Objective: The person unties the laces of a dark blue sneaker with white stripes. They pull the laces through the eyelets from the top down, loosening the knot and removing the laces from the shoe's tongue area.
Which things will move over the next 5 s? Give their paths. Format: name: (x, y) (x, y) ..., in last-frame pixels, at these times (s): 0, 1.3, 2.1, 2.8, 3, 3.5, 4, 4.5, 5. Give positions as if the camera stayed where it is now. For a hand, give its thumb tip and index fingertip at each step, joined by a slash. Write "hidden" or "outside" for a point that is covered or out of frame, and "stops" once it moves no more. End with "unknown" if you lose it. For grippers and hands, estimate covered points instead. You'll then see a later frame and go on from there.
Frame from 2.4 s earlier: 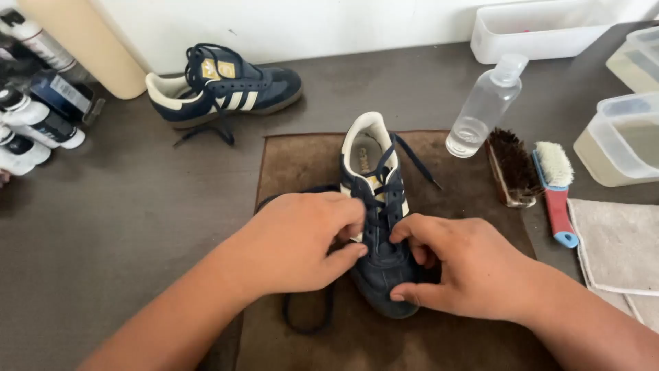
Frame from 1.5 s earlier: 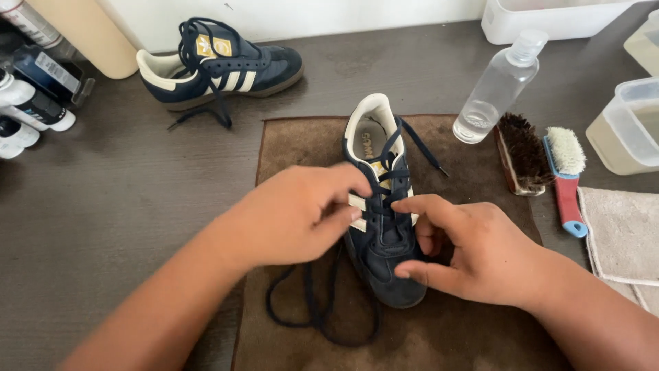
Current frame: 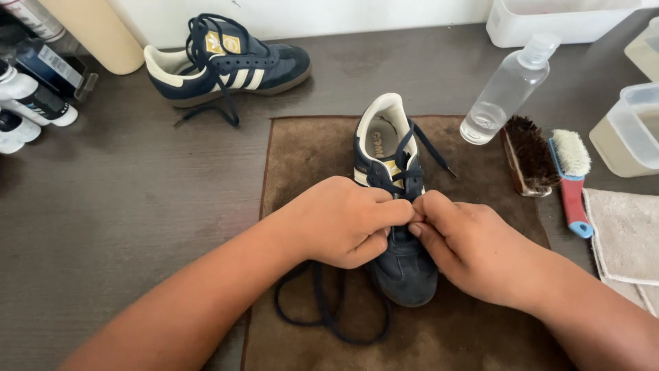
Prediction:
navy shoelace: (399, 196) (404, 197) (416, 211) (409, 206) (423, 210) (408, 205) (426, 210) (410, 203) (435, 203)
left hand: (382, 231)/(391, 224) (369, 227)/(393, 220) (369, 227)/(389, 222) (374, 225)/(396, 220) stops
right hand: (416, 228)/(423, 231) (427, 224)/(427, 193) (450, 200)/(455, 213) (426, 218)/(427, 223) (488, 182)/(491, 189) (413, 227)/(414, 228) (499, 187)/(494, 190) (415, 229)/(408, 217) (514, 178)/(508, 174)

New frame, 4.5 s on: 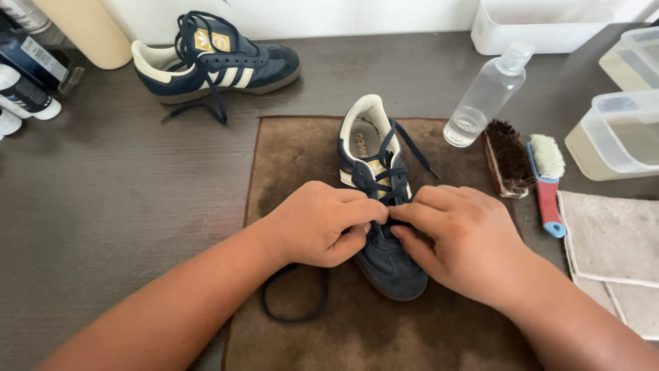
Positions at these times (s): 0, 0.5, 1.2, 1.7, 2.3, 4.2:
navy shoelace: (391, 201) (417, 202) (390, 199) (400, 210) (401, 207) (460, 186)
left hand: (360, 226)/(380, 221) (361, 224)/(379, 219) (364, 248)/(380, 223) (346, 231)/(381, 219) (354, 231)/(376, 222) (366, 238)/(372, 225)
right hand: (396, 226)/(390, 215) (491, 179)/(485, 175) (395, 225)/(407, 231) (420, 214)/(430, 213) (421, 222)/(412, 200) (592, 147)/(571, 147)

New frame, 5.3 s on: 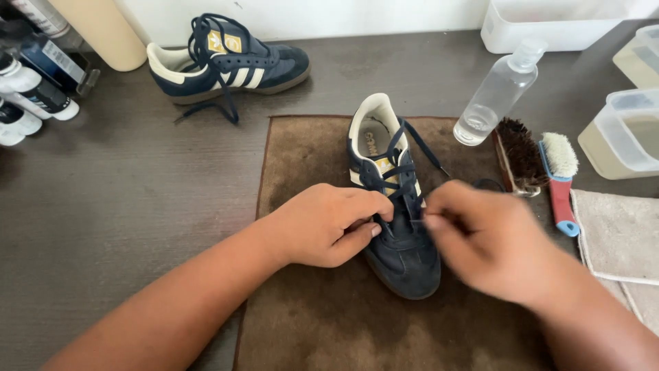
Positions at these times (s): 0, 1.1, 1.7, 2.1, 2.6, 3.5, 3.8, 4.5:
navy shoelace: (410, 196) (421, 188) (414, 145) (412, 149) (415, 144) (412, 150) (407, 150) (406, 199)
left hand: (373, 228)/(387, 220) (406, 220)/(400, 214) (427, 213)/(405, 207) (410, 215)/(395, 217) (411, 214)/(398, 224) (411, 216)/(396, 209) (400, 213)/(393, 215) (344, 213)/(336, 212)
right hand: (435, 220)/(438, 229) (420, 232)/(426, 201) (424, 233)/(425, 192) (418, 235)/(423, 191) (417, 234)/(423, 193) (417, 235)/(424, 185) (418, 237)/(427, 180) (423, 233)/(429, 177)

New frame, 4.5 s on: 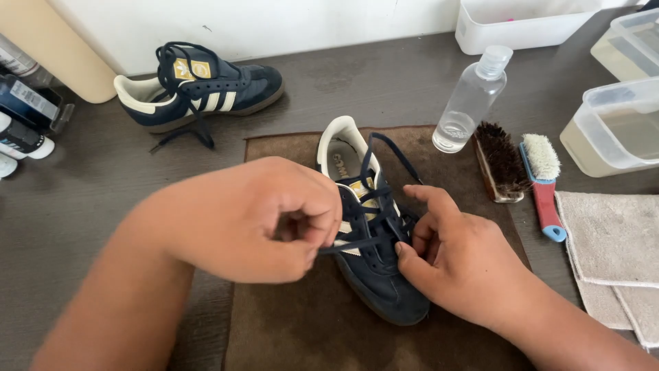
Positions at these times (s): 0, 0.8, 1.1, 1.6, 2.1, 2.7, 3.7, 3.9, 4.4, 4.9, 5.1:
navy shoelace: (369, 232) (378, 209) (370, 214) (376, 195) (376, 195) (373, 197) (377, 195) (376, 197) (366, 259) (377, 204) (374, 202)
left hand: (305, 251)/(295, 252) (348, 263)/(327, 257) (299, 277)/(282, 264) (383, 254)/(360, 249) (381, 242)/(366, 243) (348, 266)/(335, 259) (386, 246)/(370, 243) (387, 250)/(370, 246) (281, 327)/(260, 307) (390, 288)/(353, 267) (386, 267)/(370, 258)
right hand: (404, 253)/(407, 194) (403, 253)/(406, 196) (402, 252)/(404, 195) (418, 231)/(419, 232) (398, 266)/(407, 230) (403, 256)/(403, 205) (406, 255)/(406, 202) (404, 255)/(404, 204) (406, 252)/(408, 196) (405, 250)/(407, 236) (402, 255)/(414, 226)

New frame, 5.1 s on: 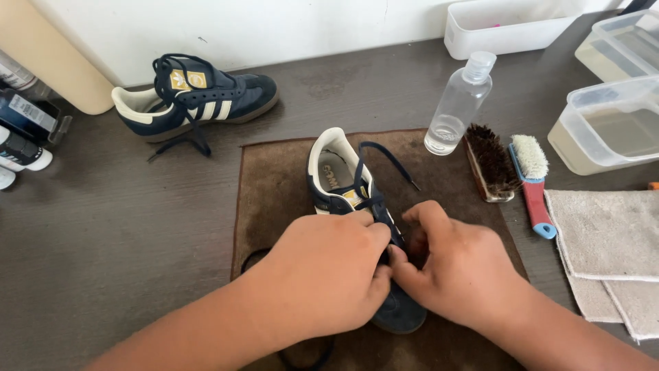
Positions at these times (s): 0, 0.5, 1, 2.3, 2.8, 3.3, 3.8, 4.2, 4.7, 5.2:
navy sneaker with white stripes: (369, 225) (368, 225) (369, 224) (366, 234) (361, 236) (362, 232) (357, 236) stops
navy shoelace: (369, 203) (360, 194) (359, 195) (363, 207) (362, 208) (373, 213) (358, 210) (360, 215) (384, 215) (362, 215)
left hand: (382, 265)/(366, 258) (378, 249)/(366, 255) (370, 257)/(354, 262) (342, 239)/(342, 241) (346, 241)/(353, 237) (339, 240)/(342, 242) (335, 244)/(348, 240) stops
right hand: (398, 254)/(409, 226) (390, 250)/(404, 247) (394, 250)/(414, 257) (394, 247)/(374, 230) (385, 238)/(390, 252) (395, 215)/(405, 224) (360, 240)/(365, 229) (364, 236)/(386, 248) (426, 214)/(413, 187) (362, 234)/(378, 241)

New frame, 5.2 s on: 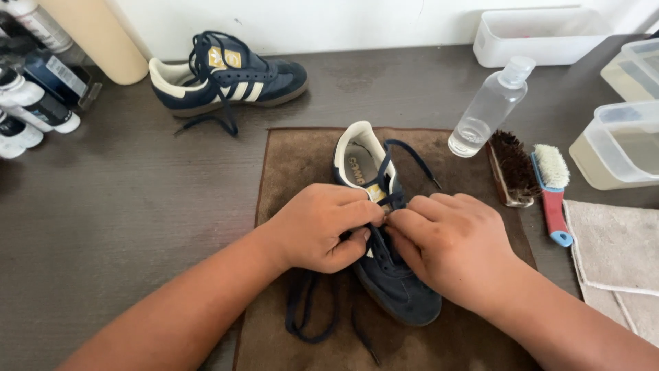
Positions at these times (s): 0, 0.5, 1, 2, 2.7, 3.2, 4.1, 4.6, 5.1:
navy shoelace: (391, 203) (415, 204) (393, 203) (402, 207) (432, 202) (387, 197) (439, 213) (415, 195) (458, 200)
right hand: (390, 222)/(405, 230) (472, 178)/(474, 187) (394, 235)/(388, 224) (404, 234)/(391, 223) (523, 156)/(523, 157) (393, 229)/(393, 222) (517, 185)/(517, 167) (397, 227)/(414, 238) (593, 159)/(581, 170)

